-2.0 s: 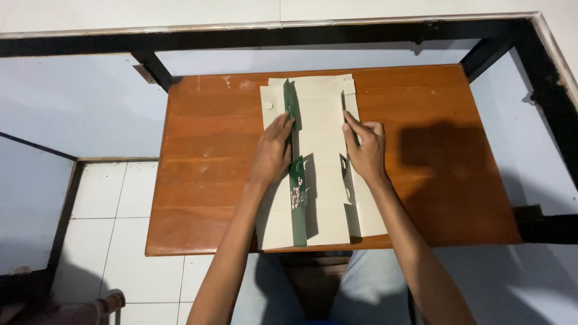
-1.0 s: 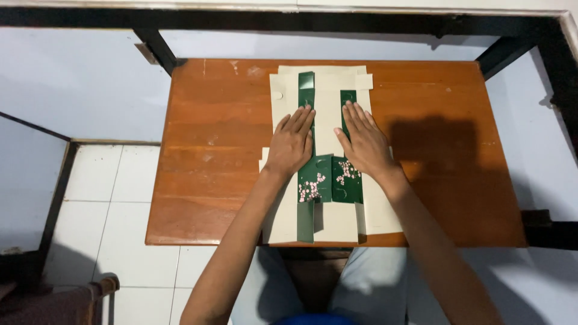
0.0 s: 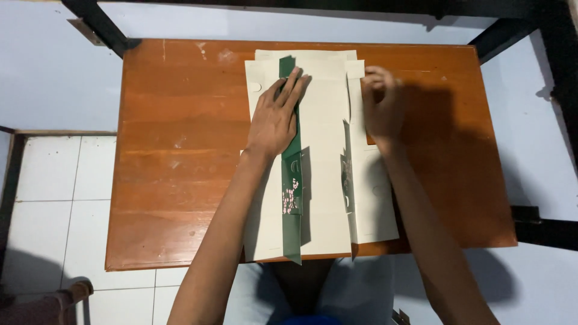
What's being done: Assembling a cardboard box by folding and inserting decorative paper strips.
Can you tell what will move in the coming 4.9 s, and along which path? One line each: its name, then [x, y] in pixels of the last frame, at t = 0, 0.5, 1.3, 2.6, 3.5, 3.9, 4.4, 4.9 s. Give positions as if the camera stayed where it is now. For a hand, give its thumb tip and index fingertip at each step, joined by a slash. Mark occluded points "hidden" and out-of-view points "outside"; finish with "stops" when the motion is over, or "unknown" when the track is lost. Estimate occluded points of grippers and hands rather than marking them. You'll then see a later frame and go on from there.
green and cream cardboard box: [322, 152] [320, 150] [324, 150] [327, 174] [329, 148] [328, 145] [335, 143] [348, 148]
left hand: [289, 109]/[306, 76] [285, 108]/[281, 64] [290, 107]/[289, 75] [301, 262]/[296, 219] [291, 199]/[292, 174] [361, 222]/[378, 203] [364, 219]/[375, 204] [362, 216]/[376, 200]
right hand: [374, 79]/[366, 69] [356, 68]/[339, 67] [337, 82]/[329, 63] [379, 236]/[383, 214] [377, 209]/[378, 187] [378, 206]/[383, 183] [387, 195]/[384, 194] [388, 198]/[377, 193]

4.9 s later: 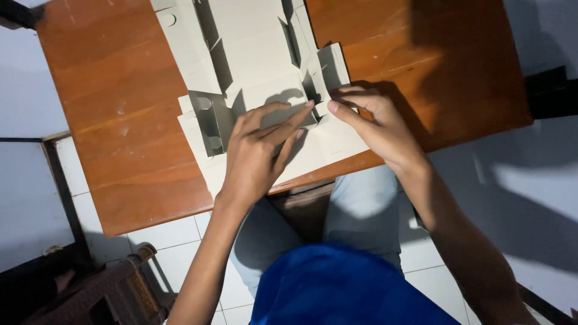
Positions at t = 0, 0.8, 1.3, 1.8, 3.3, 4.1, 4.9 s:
green and cream cardboard box: [260, 56] [256, 61] [256, 61] [246, 66] [217, 100] [226, 110] [271, 122]
left hand: [298, 132]/[309, 109] [300, 130]/[314, 117] [301, 131]/[309, 114] [299, 147]/[298, 112] [223, 161]/[235, 156] [247, 182]/[263, 195] [335, 196]/[332, 163]
right hand: [327, 103]/[320, 102] [330, 120]/[322, 107] [317, 137]/[313, 113] [309, 109]/[321, 104] [221, 162]/[233, 150] [264, 191]/[276, 161] [335, 194]/[339, 179]

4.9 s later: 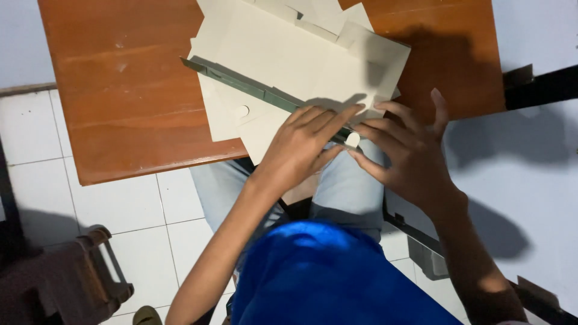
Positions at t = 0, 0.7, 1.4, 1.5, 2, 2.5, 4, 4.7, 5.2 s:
green and cream cardboard box: [298, 63] [302, 65] [313, 70] [312, 70] [308, 69] [307, 65] [299, 63] [261, 64] [255, 46]
left hand: [349, 145]/[357, 105] [351, 139]/[353, 118] [371, 131]/[379, 127] [369, 132]/[378, 129] [357, 149]/[370, 131] [353, 136]/[365, 125] [339, 137]/[347, 132] [218, 103]/[201, 75] [228, 116]/[230, 77]
right hand: [347, 145]/[355, 128] [357, 134]/[371, 140] [374, 137]/[375, 142] [372, 139]/[375, 143] [365, 138]/[376, 139] [360, 136]/[374, 127] [350, 142]/[366, 146] [331, 41]/[328, 58] [289, 23]/[304, 40]

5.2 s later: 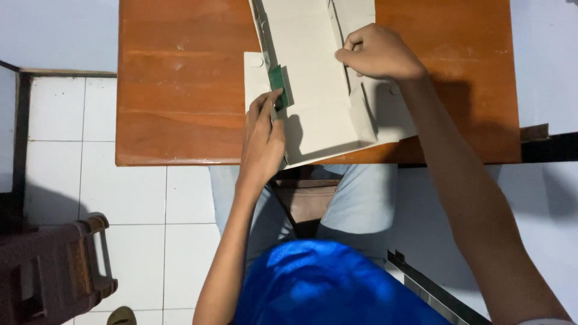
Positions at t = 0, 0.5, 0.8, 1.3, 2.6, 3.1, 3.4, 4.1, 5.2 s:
green and cream cardboard box: [309, 68] [313, 73] [319, 81] [323, 81] [318, 81] [319, 82] [323, 85] [352, 115] [342, 92]
left hand: [273, 124]/[281, 91] [288, 105]/[267, 84] [285, 107]/[271, 89] [365, 105]/[357, 106] [349, 105]/[347, 99] [362, 111]/[354, 106] [364, 117]/[358, 107] [356, 87]/[355, 89] [317, 146]/[322, 159]
right hand: [340, 54]/[351, 70] [355, 72]/[368, 68] [354, 93]/[371, 87] [361, 94]/[369, 81] [371, 89]/[363, 105] [370, 89]/[367, 111] [367, 107]/[369, 103] [368, 99]/[366, 94] [347, 109]/[349, 108]

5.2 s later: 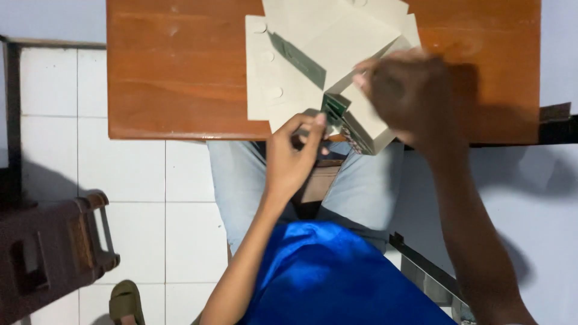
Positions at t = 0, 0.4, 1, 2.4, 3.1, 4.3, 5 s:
green and cream cardboard box: [352, 59] [359, 69] [361, 69] [358, 69] [360, 71] [384, 98] [395, 56]
left hand: [322, 119]/[327, 134] [331, 120]/[332, 119] [332, 123]/[333, 118] [332, 123]/[334, 121] [334, 125]/[341, 125] [379, 131]/[383, 127] [332, 104]/[313, 76]
right hand: [356, 78]/[359, 78] [344, 102]/[342, 99] [345, 96]/[348, 97] [339, 99]/[345, 102] [337, 136]/[346, 105] [399, 157]/[405, 136] [356, 107]/[369, 93]

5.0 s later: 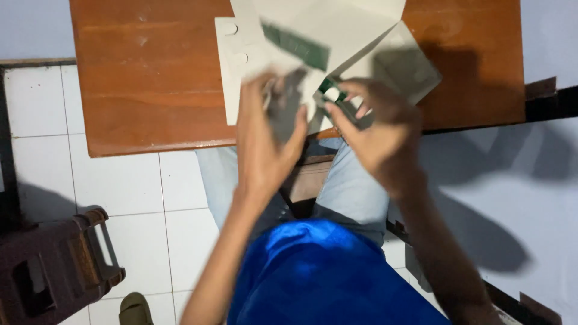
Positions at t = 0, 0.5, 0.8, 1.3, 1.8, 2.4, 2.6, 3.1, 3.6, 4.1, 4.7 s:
green and cream cardboard box: [361, 50] [347, 56] [366, 48] [378, 49] [370, 55] [369, 55] [376, 60] [396, 72] [402, 74] [398, 60] [343, 64]
left hand: [302, 105]/[279, 79] [312, 110]/[306, 113] [297, 83]/[292, 79] [312, 82]/[304, 83] [310, 85]/[304, 89] [316, 92]/[324, 96] [332, 122]/[324, 96] [365, 107]/[368, 115] [368, 109]/[379, 112] [356, 102]/[352, 119] [283, 80]/[275, 68]
right hand: [329, 105]/[339, 89] [319, 112]/[321, 104] [317, 88]/[321, 83] [332, 82]/[331, 82] [323, 87]/[324, 82] [321, 106]/[332, 76] [348, 127]/[348, 105] [375, 134]/[383, 129] [382, 132]/[389, 133] [369, 120]/[375, 125] [302, 119]/[307, 117]

